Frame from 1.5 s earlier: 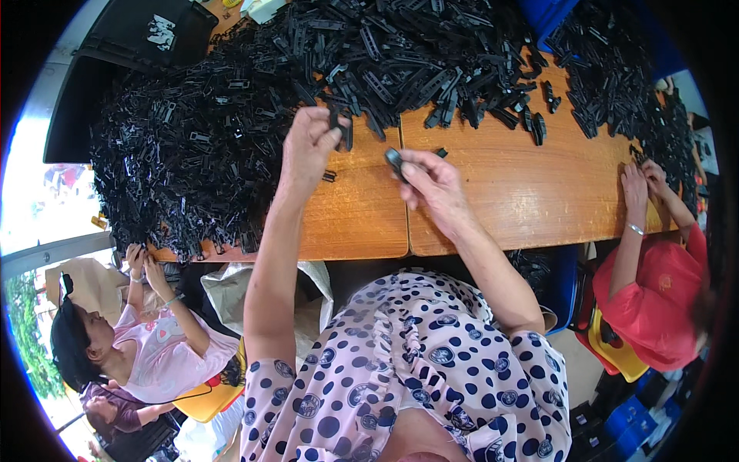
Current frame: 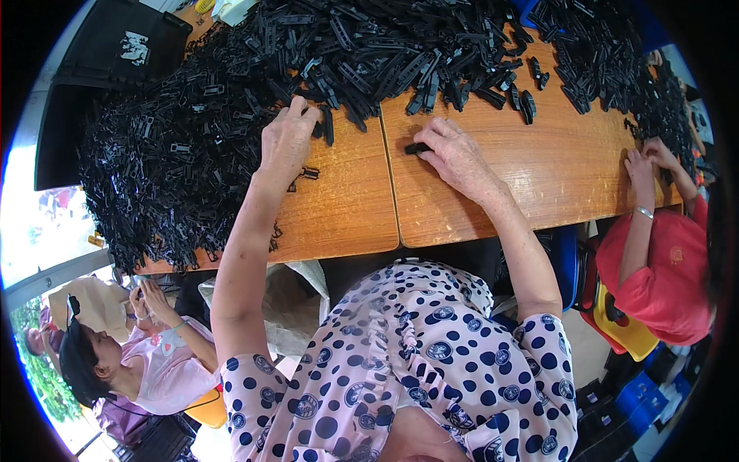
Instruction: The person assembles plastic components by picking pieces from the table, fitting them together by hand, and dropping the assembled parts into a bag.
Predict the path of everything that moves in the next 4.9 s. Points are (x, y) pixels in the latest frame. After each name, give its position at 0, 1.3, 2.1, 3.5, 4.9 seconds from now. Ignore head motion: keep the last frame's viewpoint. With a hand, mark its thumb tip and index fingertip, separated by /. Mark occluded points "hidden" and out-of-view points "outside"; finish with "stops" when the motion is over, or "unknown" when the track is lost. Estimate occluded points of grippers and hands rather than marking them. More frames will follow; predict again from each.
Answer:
black plastic clip assembly: hidden (332, 185) hidden (336, 235) hidden
short black plastic clip piece: (417, 148) (366, 173) hidden hidden hidden
short black plastic clip piece: (514, 98) (514, 98) (522, 106) (339, 207) hidden
short black plastic clip piece: hidden hidden hidden (501, 130) (511, 117)
left hand: (301, 128)/(312, 117) (362, 174)/(358, 156) (325, 121)/(337, 110) (340, 204)/(334, 194) (340, 123)/(346, 109)
right hand: (426, 155)/(420, 140) (368, 186)/(369, 183) (524, 117)/(529, 104) (354, 212)/(364, 182) (517, 126)/(529, 119)

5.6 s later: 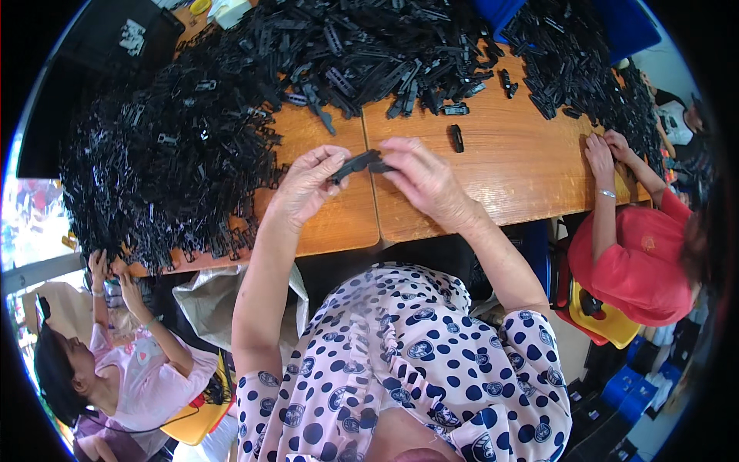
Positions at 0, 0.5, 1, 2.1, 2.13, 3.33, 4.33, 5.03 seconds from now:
short black plastic clip piece: (382, 165) (330, 203) (296, 204) hidden hidden hidden hidden hidden
long black plastic clip piece: (352, 166) (347, 175) (321, 185) hidden hidden hidden hidden hidden
short black plastic clip piece: (456, 139) (456, 139) (456, 139) (409, 161) (399, 169) (364, 170) hidden hidden
long black plastic clip piece: hidden hidden hidden (336, 133) (338, 137) (346, 162) hidden hidden
short black plastic clip piece: (455, 110) (455, 110) (455, 110) (455, 110) (455, 110) (455, 110) (446, 124) (419, 150)
left hand: (339, 155)/(344, 156) (349, 179)/(350, 171) (327, 195)/(325, 180) (331, 145)/(325, 139) (334, 145)/(329, 141) (359, 164)/(355, 159) (279, 101)/(283, 92) (328, 163)/(335, 155)
right hand: (394, 170)/(395, 157) (362, 186)/(361, 177) (339, 205)/(336, 187) (412, 174)/(408, 158) (405, 177)/(400, 160) (362, 183)/(374, 183) (453, 116)/(452, 115) (428, 154)/(430, 143)

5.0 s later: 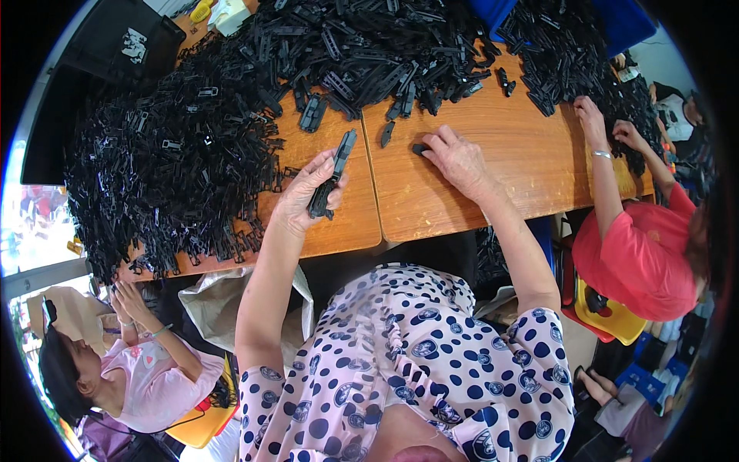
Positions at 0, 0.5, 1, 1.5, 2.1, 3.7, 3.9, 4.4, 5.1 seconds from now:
black plastic clip assembly: (319, 203) (325, 211) (326, 222) (319, 233) (244, 302) hidden hidden hidden hidden
short black plastic clip piece: (420, 149) (411, 153) (356, 189) (325, 201) hidden hidden hidden hidden hidden
long black plastic clip piece: (343, 152) (353, 168) (342, 197) (319, 192) hidden hidden hidden hidden hidden
black plastic clip assembly: (387, 134) (387, 134) (387, 134) (387, 134) (387, 134) (322, 173) (331, 168) (294, 125) (304, 175)
long black plastic clip piece: hidden hidden hidden hidden hidden (323, 122) (323, 122) (323, 122) (321, 140)
short black plastic clip piece: hidden hidden hidden hidden hidden hidden hidden (434, 101) (442, 119)
left hand: (331, 162)/(339, 155) (335, 170)/(342, 169) (345, 182)/(349, 188) (322, 202)/(317, 193) (256, 298)/(249, 292) (330, 176)/(326, 165) (332, 170)/(328, 161) (302, 123)/(295, 120) (315, 147)/(313, 142)
right hand: (430, 154)/(432, 142) (412, 164)/(409, 149) (375, 197)/(364, 185) (332, 206)/(332, 182) (305, 271)/(292, 234) (337, 179)/(335, 171) (339, 184)/(345, 180) (425, 100)/(441, 96) (440, 125)/(443, 113)

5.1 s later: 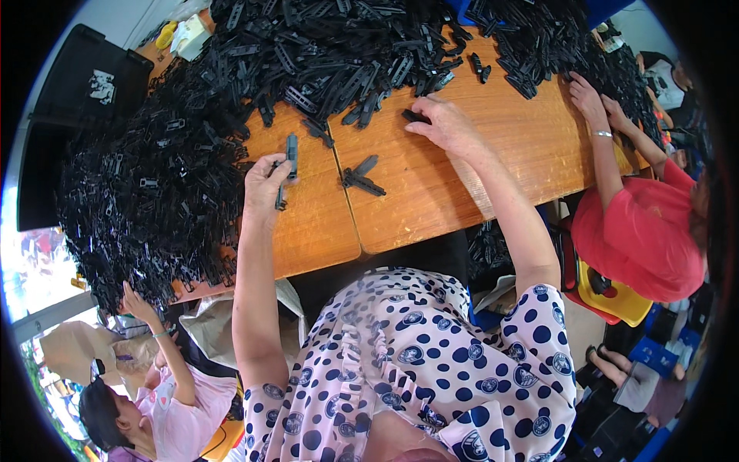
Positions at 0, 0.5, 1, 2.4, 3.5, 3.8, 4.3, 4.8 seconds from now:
black plastic clip assembly: (279, 194) (294, 221) (299, 255) (265, 273) hidden hidden hidden hidden
long black plastic clip piece: (291, 157) (318, 178) (313, 209) hidden hidden hidden hidden hidden
short black plastic clip piece: (416, 117) (342, 166) (328, 196) hidden hidden hidden hidden hidden
short black plastic clip piece: (365, 167) (365, 167) (365, 167) (365, 167) (406, 157) (346, 175) (320, 185) (347, 179)
long black plastic clip piece: (366, 185) (366, 185) (366, 185) (366, 185) (356, 168) (320, 177) (308, 191) (336, 171)
left hand: (288, 164)/(286, 158) (306, 182)/(314, 171) (312, 209)/(325, 190) (270, 268)/(261, 256) (344, 179)/(337, 171) (340, 184)/(325, 170) (330, 182)/(325, 170) (344, 176)/(343, 167)
right hand: (414, 123)/(416, 109) (337, 177)/(335, 164) (338, 200)/(330, 194) (285, 281)/(292, 262) (408, 157)/(411, 129) (342, 182)/(345, 174) (341, 194)/(339, 188) (354, 197)/(361, 193)

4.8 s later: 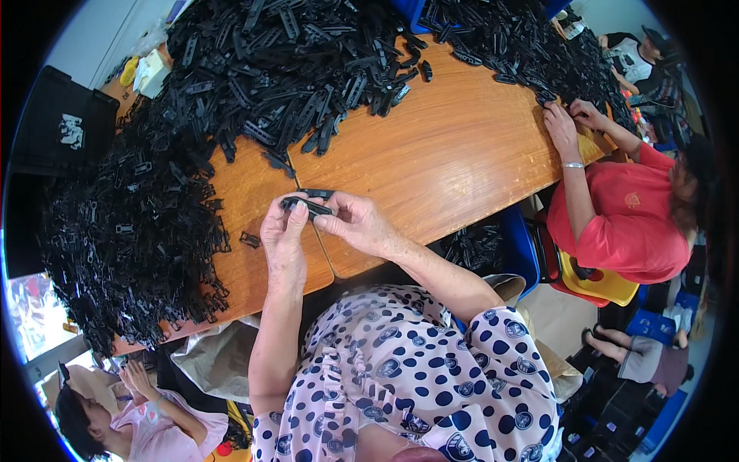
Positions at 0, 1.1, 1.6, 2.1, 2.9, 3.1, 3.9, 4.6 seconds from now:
long black plastic clip piece: (296, 204) (294, 208) (283, 250) (279, 242) (271, 229) (298, 236) (282, 231) (270, 227)
long black plastic clip piece: (318, 193) (303, 194) (298, 209) (290, 223) (287, 209) (293, 201) hidden hidden
short black plastic clip piece: hidden (397, 155) (342, 195) (320, 216) (304, 213) (312, 207) hidden hidden
short black plastic clip piece: hidden hidden hidden hidden hidden hidden (381, 153) (354, 164)
long black plastic clip piece: hidden hidden hidden hidden (278, 162) (278, 162) (283, 165) (273, 184)
left hand: (305, 206)/(304, 197) (306, 210)/(295, 201) (292, 215)/(296, 204) (299, 217)/(301, 203) (290, 212)/(285, 197) (300, 201)/(297, 192) (272, 172)/(277, 154) (272, 190)/(270, 187)
right hand: (319, 223)/(325, 219) (401, 145)/(401, 151) (334, 199)/(324, 180) (317, 225)/(309, 217) (303, 225)/(311, 217) (311, 218)/(320, 217) (406, 113)/(405, 98) (352, 172)/(356, 157)

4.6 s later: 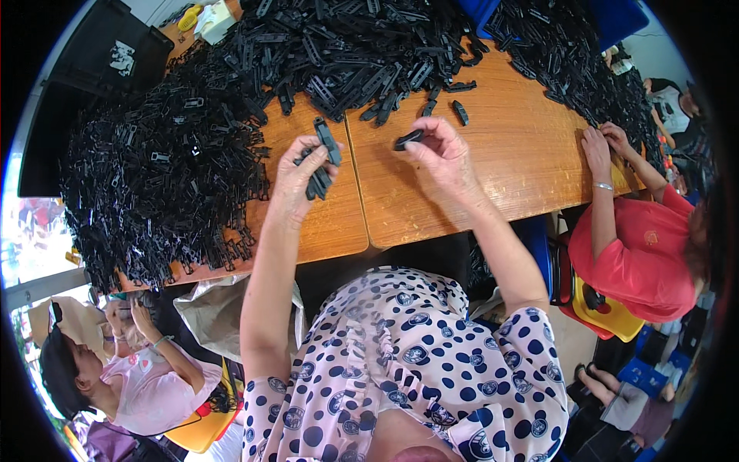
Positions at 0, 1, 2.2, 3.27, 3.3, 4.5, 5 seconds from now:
long black plastic clip piece: (315, 182) (302, 250) hidden hidden hidden hidden hidden
short black plastic clip piece: (409, 140) (309, 218) hidden hidden hidden hidden hidden
long black plastic clip piece: (328, 141) (288, 220) hidden hidden hidden hidden hidden
short black plastic clip piece: (461, 113) (461, 113) (461, 113) (322, 171) (324, 172) (318, 135) (310, 194)
long black plastic clip piece: hidden hidden hidden hidden hidden (339, 125) (316, 169)
short black plastic clip piece: hidden hidden hidden hidden hidden (386, 129) (334, 172)
left hand: (324, 147)/(322, 145) (297, 220)/(296, 208) (248, 116)/(253, 113) (331, 172)/(325, 165) (332, 172)/(326, 165) (339, 125)/(330, 114) (319, 150)/(328, 153)
right hand: (407, 146)/(413, 133) (313, 223)/(312, 204) (475, 124)/(480, 115) (339, 178)/(337, 172) (339, 179)/(337, 171) (389, 137)/(383, 131) (357, 180)/(347, 167)

